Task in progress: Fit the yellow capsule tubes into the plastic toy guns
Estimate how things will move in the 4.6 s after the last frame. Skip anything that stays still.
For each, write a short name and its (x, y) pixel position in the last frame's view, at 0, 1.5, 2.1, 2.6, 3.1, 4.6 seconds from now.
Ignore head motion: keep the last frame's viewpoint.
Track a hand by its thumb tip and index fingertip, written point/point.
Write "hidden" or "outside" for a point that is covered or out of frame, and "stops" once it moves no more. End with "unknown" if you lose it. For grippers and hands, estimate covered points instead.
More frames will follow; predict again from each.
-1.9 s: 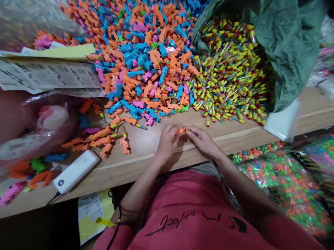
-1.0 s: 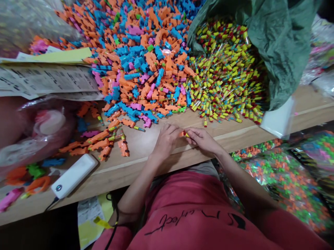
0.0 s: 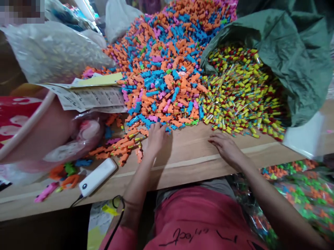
blue toy gun: (161, 129) (188, 145) (190, 148) (179, 145) hidden hidden
yellow capsule tube: (211, 141) (196, 146) (195, 147) (188, 144) hidden hidden
left hand: (166, 132)/(167, 128) (187, 148)/(191, 143) (185, 150)/(193, 145) (174, 148)/(183, 142) (155, 133)/(154, 125) (197, 137)/(193, 138)
right hand: (213, 142)/(207, 143) (195, 147)/(189, 144) (194, 149)/(189, 146) (199, 145)/(196, 144) (260, 142)/(257, 139) (204, 142)/(199, 136)

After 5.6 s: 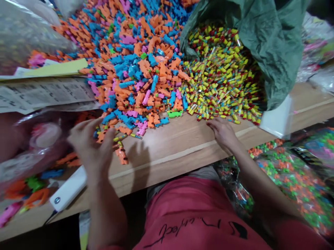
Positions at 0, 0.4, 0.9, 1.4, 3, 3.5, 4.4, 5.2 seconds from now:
blue toy gun: (163, 122) (166, 124) (175, 135) (178, 138) (98, 164) stops
orange toy gun: hidden hidden (161, 121) (161, 121) (164, 123) (179, 137) (181, 140) hidden
yellow capsule tube: (209, 123) (197, 135) (185, 134) (186, 137) (113, 155) stops
yellow capsule tube: hidden hidden hidden hidden (194, 131) (184, 132) (185, 140) hidden
left hand: (123, 128)/(117, 119) (166, 125)/(167, 122) (176, 138)/(179, 133) (178, 142)/(181, 135) (170, 127)/(173, 123) (185, 137)/(182, 128) (178, 144)/(184, 138) (150, 124)/(151, 124)
right hand: (210, 125)/(205, 125) (197, 137)/(195, 135) (184, 136)/(180, 133) (184, 140)/(180, 136) (194, 133)/(192, 132) (182, 133)/(181, 131) (184, 141)/(179, 141) (196, 124)/(192, 124)

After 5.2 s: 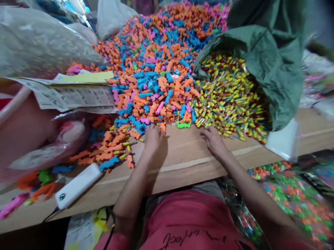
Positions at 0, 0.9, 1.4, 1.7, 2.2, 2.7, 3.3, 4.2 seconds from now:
orange toy gun: (162, 128) (179, 137) (178, 141) (179, 144) (179, 148) hidden hidden hidden
pink toy gun: (159, 139) (159, 139) (159, 139) (159, 139) (159, 139) (159, 139) (166, 138) (174, 143)
yellow capsule tube: (201, 130) (195, 139) (195, 141) (192, 143) (191, 147) hidden hidden hidden
yellow capsule tube: hidden hidden hidden hidden hidden (201, 133) (193, 139) (186, 148)
left hand: (160, 130)/(161, 130) (183, 140)/(179, 136) (183, 143)/(178, 138) (184, 144)/(179, 143) (185, 147)/(180, 147) (131, 142)/(117, 134) (172, 141)/(167, 137) (179, 143)/(171, 142)
right hand: (203, 135)/(199, 135) (191, 142)/(189, 137) (191, 143)/(190, 139) (190, 146)/(186, 141) (190, 148)/(186, 147) (200, 137)/(197, 133) (192, 143)/(189, 137) (184, 149)/(181, 144)

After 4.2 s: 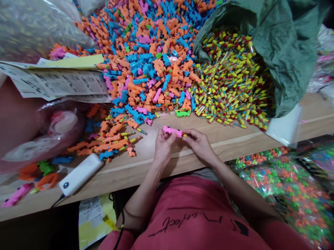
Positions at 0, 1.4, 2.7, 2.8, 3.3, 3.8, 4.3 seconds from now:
pink toy gun: hidden (142, 118) (175, 132) (176, 133) (134, 131) (112, 139) (112, 139)
blue toy gun: hidden hidden hidden hidden hidden (154, 118) (178, 129)
yellow capsule tube: hidden hidden (183, 131) (183, 133) (144, 132) hidden hidden
yellow capsule tube: hidden hidden hidden hidden hidden (198, 131) (185, 128)
left hand: (178, 132)/(170, 131) (135, 117)/(141, 113) (176, 131)/(179, 128) (176, 133)/(181, 130) (141, 131)/(141, 126) (154, 118)/(157, 114) (178, 132)/(181, 129)

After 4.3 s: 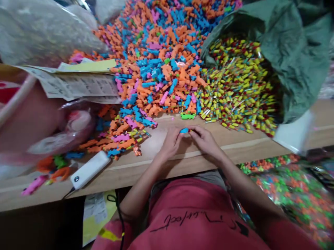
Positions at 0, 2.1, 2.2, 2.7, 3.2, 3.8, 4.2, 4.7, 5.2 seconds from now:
green toy gun: (187, 116) (187, 116) (187, 116) (190, 124) (177, 129) (178, 131) (177, 132) (127, 138) (127, 138)
yellow capsule tube: hidden (226, 122) (225, 124) (213, 131) (188, 133) (190, 134) (190, 135) hidden hidden
yellow capsule tube: hidden hidden hidden hidden hidden hidden hidden (227, 132) (207, 134)
right hand: (191, 132)/(186, 130) (224, 125)/(220, 124) (226, 125)/(222, 124) (213, 131)/(209, 129) (188, 134)/(185, 130) (189, 134)/(185, 132) (192, 133)/(188, 131) (228, 134)/(224, 133) (207, 133)/(204, 133)

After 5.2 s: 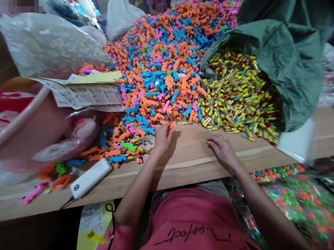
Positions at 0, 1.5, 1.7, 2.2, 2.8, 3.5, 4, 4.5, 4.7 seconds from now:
orange toy gun: (171, 127) (193, 145) (186, 143) hidden hidden hidden hidden hidden hidden
orange toy gun: hidden (167, 122) (167, 122) (165, 124) (185, 137) (188, 141) (187, 145) hidden hidden
yellow capsule tube: (209, 142) (200, 144) (194, 143) hidden hidden hidden hidden hidden hidden
yellow capsule tube: hidden hidden hidden (209, 130) (194, 138) (195, 142) (194, 144) hidden hidden
left hand: (173, 130)/(173, 126) (187, 147)/(197, 141) (174, 145)/(185, 140) (158, 127)/(164, 122) (185, 140)/(188, 135) (180, 145)/(191, 138) (182, 146)/(190, 141) (145, 126)/(148, 121) (158, 124)/(159, 122)
right hand: (209, 141)/(206, 141) (198, 145)/(191, 143) (195, 144)/(191, 139) (207, 132)/(208, 134) (193, 140)/(190, 137) (192, 144)/(188, 139) (191, 145)/(187, 142) (209, 131)/(208, 128) (208, 132)/(207, 130)

